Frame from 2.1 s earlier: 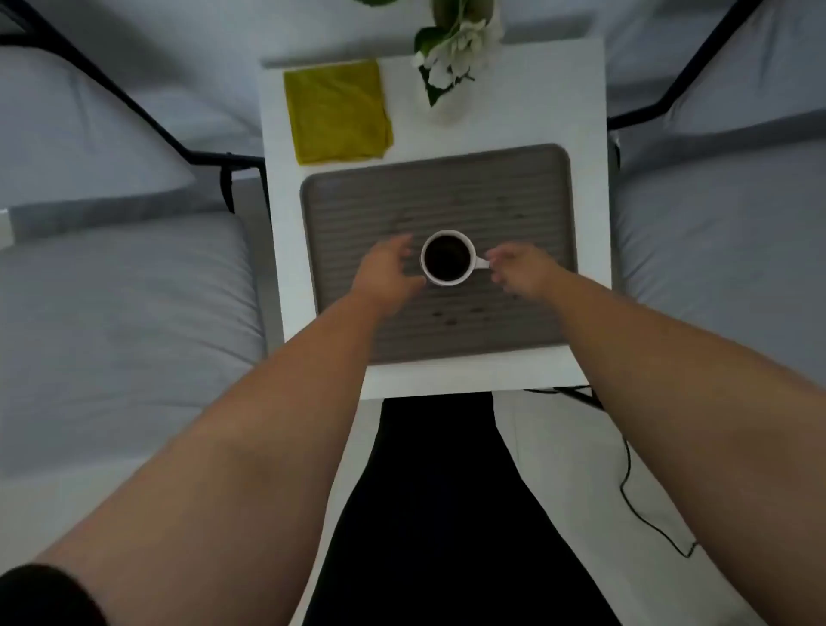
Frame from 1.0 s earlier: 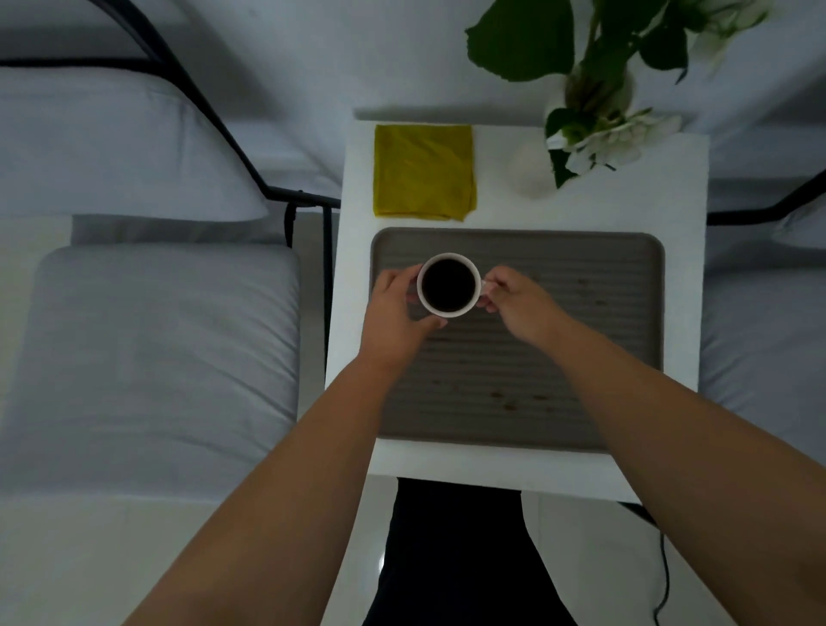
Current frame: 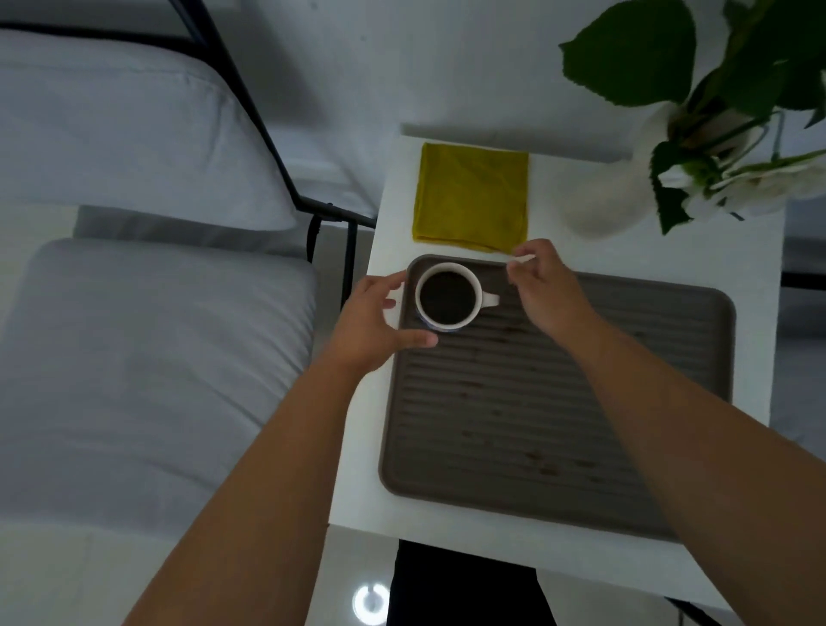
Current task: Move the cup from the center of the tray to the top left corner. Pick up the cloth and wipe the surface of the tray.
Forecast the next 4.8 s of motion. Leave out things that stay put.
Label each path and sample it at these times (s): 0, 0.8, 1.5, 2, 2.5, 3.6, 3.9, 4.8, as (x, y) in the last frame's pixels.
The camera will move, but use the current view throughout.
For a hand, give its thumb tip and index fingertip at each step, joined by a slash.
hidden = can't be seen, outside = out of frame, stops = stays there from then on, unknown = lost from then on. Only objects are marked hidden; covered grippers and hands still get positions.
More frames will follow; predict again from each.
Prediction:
yellow cloth: (471, 198) (481, 193) (610, 389) (580, 386) (488, 377) (631, 464) (551, 464) (502, 480)
left hand: (437, 339)/(408, 271) (432, 183)/(429, 173) (560, 360)/(554, 355) (421, 409)/(417, 383) (387, 409)/(386, 366) stops
right hand: (510, 262)/(511, 253) (513, 189)/(511, 202) (668, 364)/(691, 367) (549, 399)/(534, 374) (452, 387)/(450, 352) (621, 468)/(611, 431) (529, 472)/(518, 433) (474, 485)/(448, 471)

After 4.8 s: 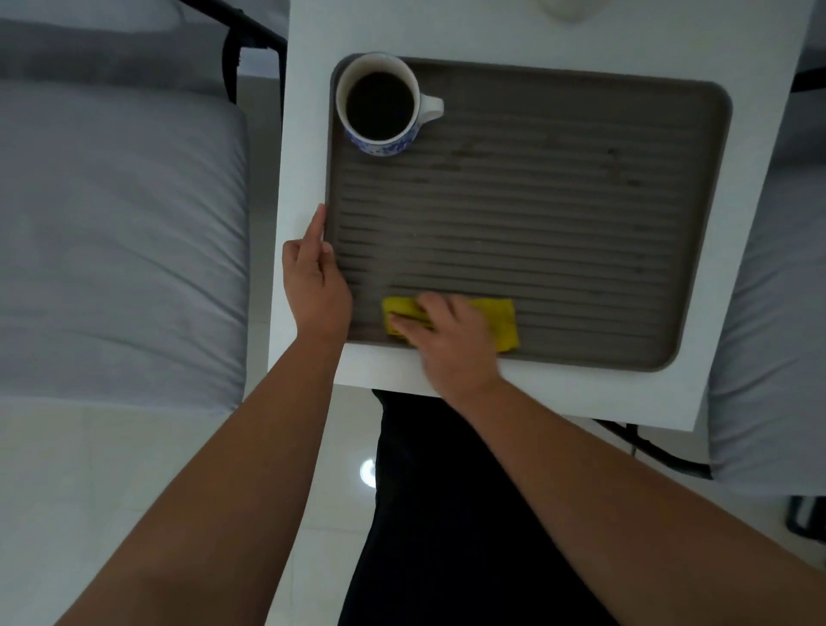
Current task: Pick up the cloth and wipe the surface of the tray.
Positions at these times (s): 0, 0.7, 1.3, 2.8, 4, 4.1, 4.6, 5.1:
yellow cloth: (452, 323) (509, 311) (629, 316) (538, 325) (651, 263) (590, 259) (535, 262) (556, 268)
right hand: (423, 330)/(396, 318) (486, 323)/(463, 287) (631, 336)/(609, 291) (516, 338)/(486, 314) (645, 267)/(665, 233) (583, 265)/(602, 229) (513, 272)/(518, 264) (545, 273)/(537, 255)

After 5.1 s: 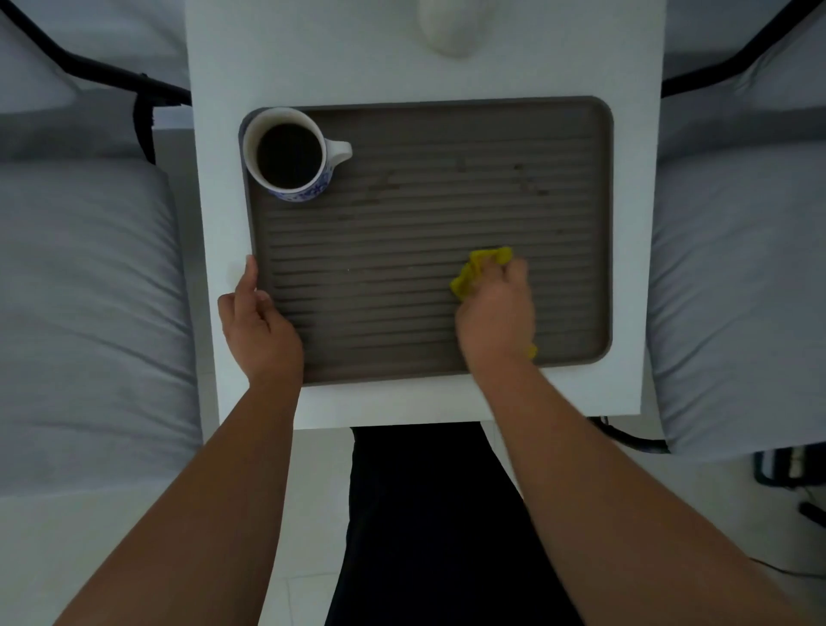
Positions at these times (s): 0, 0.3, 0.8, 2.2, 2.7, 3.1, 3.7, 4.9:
yellow cloth: (487, 283) (375, 291) (573, 273) (367, 233) (557, 221) (386, 219) (517, 189) (350, 249)
right hand: (477, 289)/(469, 273) (356, 293)/(341, 269) (575, 259)/(581, 233) (339, 236)/(325, 199) (562, 212)/(562, 187) (355, 223)/(348, 185) (503, 189)/(504, 177) (319, 262)/(311, 223)

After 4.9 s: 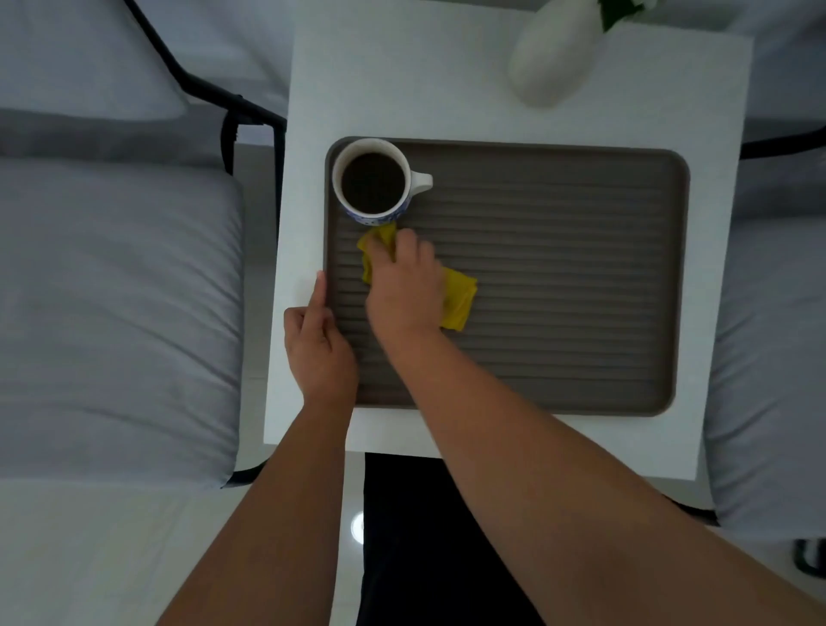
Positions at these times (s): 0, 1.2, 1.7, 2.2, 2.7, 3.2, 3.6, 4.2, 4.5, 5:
yellow cloth: (416, 276) (397, 300) (614, 313) (405, 308) (579, 318) (430, 342) (451, 333) (594, 310) (466, 244) (514, 201)
right hand: (384, 285)/(381, 247) (365, 313)/(345, 277) (617, 342)/(607, 296) (383, 327)/(364, 301) (594, 342)/(570, 304) (411, 369)/(389, 335) (447, 356)/(418, 332) (582, 300)/(583, 280) (440, 249)/(440, 216) (512, 213)/(505, 179)

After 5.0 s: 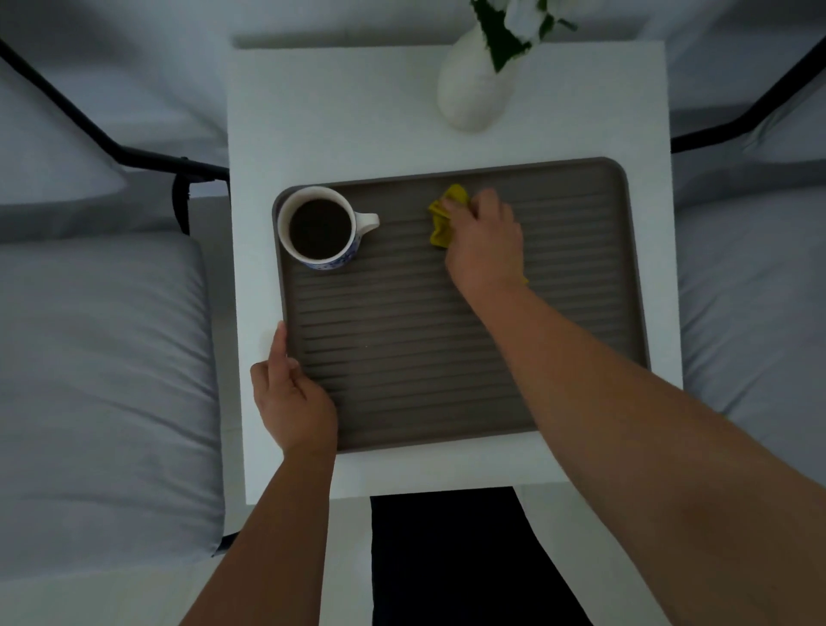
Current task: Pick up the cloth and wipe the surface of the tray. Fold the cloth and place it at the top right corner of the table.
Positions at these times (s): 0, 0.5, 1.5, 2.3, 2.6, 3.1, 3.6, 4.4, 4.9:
yellow cloth: (462, 225) (583, 218) (488, 320) (525, 304) (542, 275) (628, 196) (631, 42) (600, 93) (602, 91)
left hand: (286, 370)/(278, 325) (288, 366)/(279, 324) (462, 335)/(448, 304) (519, 291)/(548, 290) (546, 250)/(584, 251) (615, 172)/(608, 168) (607, 70)/(601, 31) (568, 115)/(579, 75) (591, 114)/(575, 51)
right hand: (462, 237)/(450, 204) (579, 219)/(580, 196) (500, 280)/(493, 262) (545, 305)/(520, 293) (591, 264)/(560, 262) (703, 190)/(694, 158) (687, 87)/(681, 44) (624, 126)/(612, 93) (617, 131)/(630, 83)

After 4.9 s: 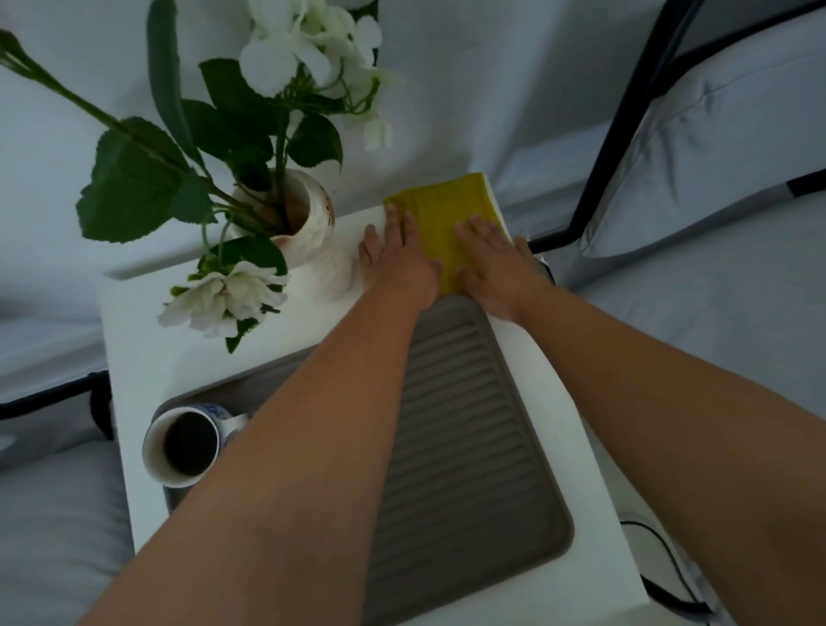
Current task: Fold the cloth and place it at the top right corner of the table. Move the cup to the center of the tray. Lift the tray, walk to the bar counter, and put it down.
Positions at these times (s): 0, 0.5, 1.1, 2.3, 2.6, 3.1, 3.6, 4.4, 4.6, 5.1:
white and blue coffee cup: (187, 444) (187, 444) (187, 444) (265, 457) (338, 471) (356, 471) (356, 471) outside hidden hidden
gray-brown ribbed tray: (359, 478) (359, 478) (359, 478) (359, 478) (359, 478) (359, 478) (359, 471) outside hidden hidden
left hand: (435, 256)/(405, 208) (303, 548)/(301, 506) (172, 544)/(161, 527) (268, 505)/(218, 453) (346, 520)/(297, 466) (233, 534)/(175, 510) (164, 555)/(155, 524) outside unknown
right hand: (462, 266)/(462, 222) (519, 417)/(521, 386) (514, 417)/(523, 395) (311, 441)/(306, 439) (384, 453)/(374, 450) (511, 425)/(517, 398) (535, 446)/(539, 414) outside unknown

